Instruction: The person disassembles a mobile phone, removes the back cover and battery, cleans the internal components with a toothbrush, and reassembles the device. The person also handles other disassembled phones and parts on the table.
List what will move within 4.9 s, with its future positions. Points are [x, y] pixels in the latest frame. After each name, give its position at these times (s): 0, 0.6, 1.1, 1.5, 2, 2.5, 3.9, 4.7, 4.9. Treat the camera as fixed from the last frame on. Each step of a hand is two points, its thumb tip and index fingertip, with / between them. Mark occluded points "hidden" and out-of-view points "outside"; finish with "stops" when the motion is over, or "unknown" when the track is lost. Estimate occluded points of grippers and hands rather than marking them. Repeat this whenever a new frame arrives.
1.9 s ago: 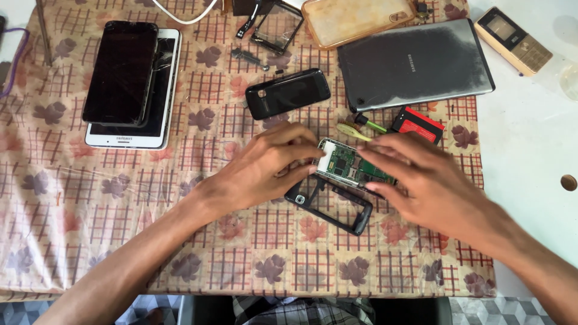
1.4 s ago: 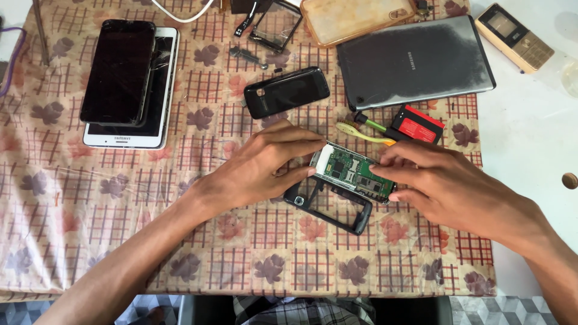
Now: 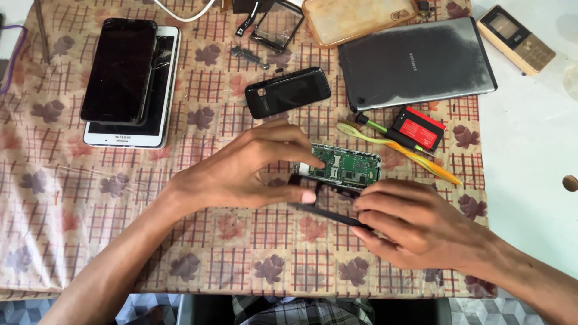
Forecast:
black phone housing frame: [331, 204] [335, 170] [333, 177] [338, 162] [337, 161] [341, 168] [337, 200] [334, 204] [336, 196]
left hand: [308, 200]/[314, 169] [301, 149]/[316, 142] [303, 153]/[309, 141] [308, 190]/[315, 130] [291, 181]/[312, 139] [300, 182]/[321, 141] [296, 193]/[315, 176] [299, 196]/[320, 177] [301, 190]/[314, 181]
right hand: [362, 231]/[363, 221] [374, 160]/[371, 154] [349, 208]/[347, 169] [355, 191]/[354, 157] [354, 188]/[349, 154] [357, 198]/[349, 155] [362, 184]/[366, 154] [358, 192]/[358, 157] [358, 192]/[358, 158]

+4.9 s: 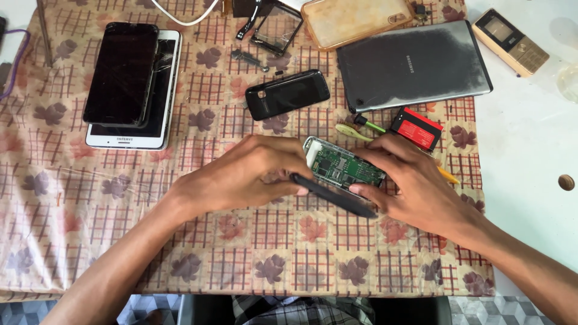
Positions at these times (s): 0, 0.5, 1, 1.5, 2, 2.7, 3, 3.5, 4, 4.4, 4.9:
phone body with green circuit board: [345, 167] [338, 167] [341, 168] [355, 170] [334, 172] [335, 179] [349, 167] [336, 148] [330, 150] [337, 159] [339, 159]
black phone housing frame: [334, 196] [333, 173] [316, 204] [316, 202] [330, 189] [333, 189] [341, 194] [341, 194] [345, 203] stops
left hand: [300, 191]/[313, 181] [303, 155]/[316, 133] [274, 199]/[288, 196] [276, 201]/[295, 168] [294, 186]/[290, 169] [299, 196]/[316, 159] [310, 168]/[312, 157] [303, 144]/[302, 144] [297, 143]/[307, 125] [314, 170]/[318, 139] [309, 173]/[321, 148]
right hand: [357, 193]/[357, 159] [345, 213]/[348, 159] [352, 196]/[355, 156] [363, 190]/[364, 166] [371, 189]/[358, 181] [356, 188]/[350, 175] [361, 183]/[357, 153] [354, 189]/[358, 126] [367, 198]/[359, 175] [361, 185]/[337, 166] [344, 192]/[324, 170]

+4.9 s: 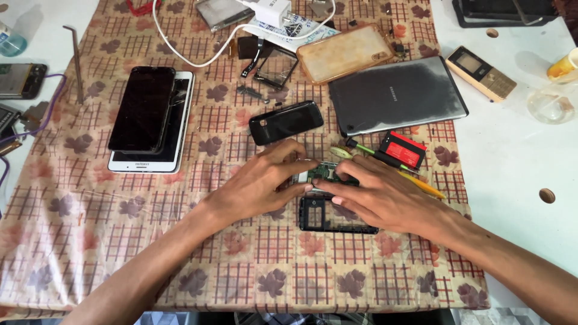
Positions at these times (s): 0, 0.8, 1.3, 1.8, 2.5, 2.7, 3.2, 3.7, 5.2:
phone body with green circuit board: [332, 176] [324, 177] [328, 179] [325, 178] [330, 178] [326, 173] [326, 174] [320, 189] [320, 193]
black phone housing frame: [339, 216] [339, 216] [339, 216] [339, 216] [339, 216] [339, 216] [339, 216] [345, 182] [346, 176]
left hand: [305, 189]/[315, 166] [302, 191]/[309, 179] [304, 191]/[317, 176] [304, 192]/[316, 175] [306, 186]/[316, 171] [301, 180]/[318, 157] [307, 183]/[316, 156] [301, 202]/[309, 171] [287, 218]/[308, 172]
right hand: [339, 207]/[319, 187] [332, 201]/[322, 183] [353, 188]/[337, 182] [359, 186]/[336, 190] [340, 189]/[333, 165] [336, 194]/[334, 166] [352, 221]/[330, 208] [355, 179]/[340, 165] [357, 178]/[342, 159]

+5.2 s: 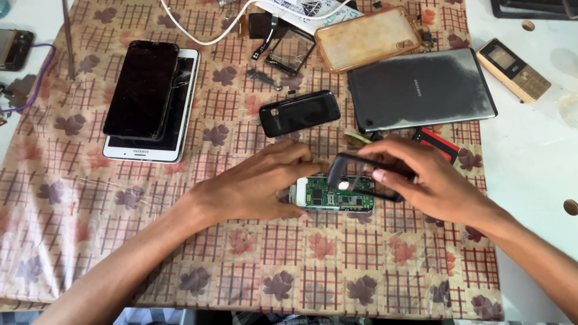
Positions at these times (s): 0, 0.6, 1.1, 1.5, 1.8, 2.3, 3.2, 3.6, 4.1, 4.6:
phone body with green circuit board: [334, 193] [341, 187] [341, 189] [341, 188] [342, 188] [343, 188] stops
black phone housing frame: [365, 177] [359, 184] [362, 181] [364, 155] stops
left hand: [298, 218]/[323, 171] [306, 205]/[328, 152] [307, 204]/[330, 150] [304, 207]/[332, 141] [306, 205]/[321, 167] [317, 211]/[327, 181] [300, 196]/[331, 200] [301, 197]/[330, 200] [289, 196]/[345, 198] [301, 201]/[347, 201]
right hand: [374, 180]/[359, 158] [364, 216]/[348, 171] [370, 207]/[360, 165] [365, 183]/[367, 153] [384, 207]/[369, 206] [379, 214]/[374, 210] [407, 195]/[391, 202] [381, 178]/[376, 154] [374, 176]/[369, 150] [375, 179]/[373, 149]

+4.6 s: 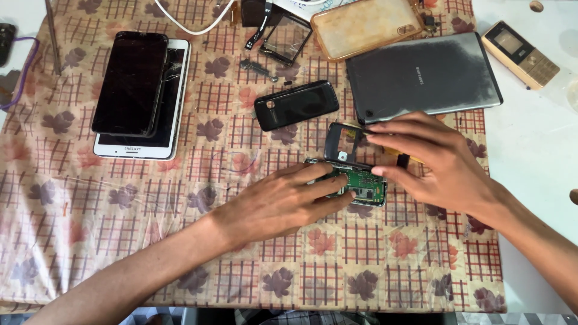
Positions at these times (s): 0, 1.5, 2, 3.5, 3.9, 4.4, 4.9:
black phone housing frame: [366, 149] [343, 183] [343, 183] [346, 180] [346, 187] [351, 186] [345, 177]
left hand: [300, 197]/[346, 197] [303, 205]/[311, 162] [303, 205]/[309, 167] [321, 180]/[335, 163] [323, 193]/[338, 174] [315, 184]/[330, 171] [296, 174]/[321, 164]
right hand: [375, 173]/[373, 143] [353, 208]/[346, 174] [352, 208]/[345, 178] [350, 199]/[344, 169] [359, 197]/[353, 176] [361, 194]/[358, 174] [367, 185]/[359, 165]

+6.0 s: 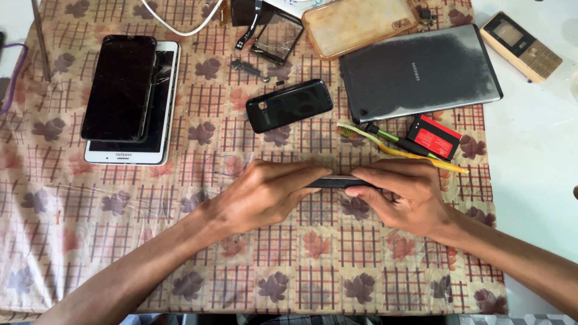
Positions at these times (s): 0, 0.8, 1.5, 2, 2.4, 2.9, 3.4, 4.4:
phone body with green circuit board: [340, 181] [338, 184] [332, 176] [336, 173] [352, 192] [355, 199] [343, 180] [345, 184]
black phone housing frame: [340, 183] [338, 185] [332, 178] [336, 177] [352, 195] [355, 202] [343, 182] [345, 187]
left hand: [308, 192]/[325, 169] [301, 176]/[335, 163] [312, 177]/[314, 157] [324, 187]/[323, 162] [325, 194]/[340, 180] [340, 217]/[342, 188] [312, 185]/[327, 175] [315, 185]/[330, 175]
right hand: [353, 191]/[353, 171] [345, 192]/[342, 176] [348, 188]/[338, 174] [346, 190]/[335, 182] [354, 205]/[350, 175] [365, 202]/[368, 182] [364, 185]/[355, 163] [355, 191]/[348, 171]

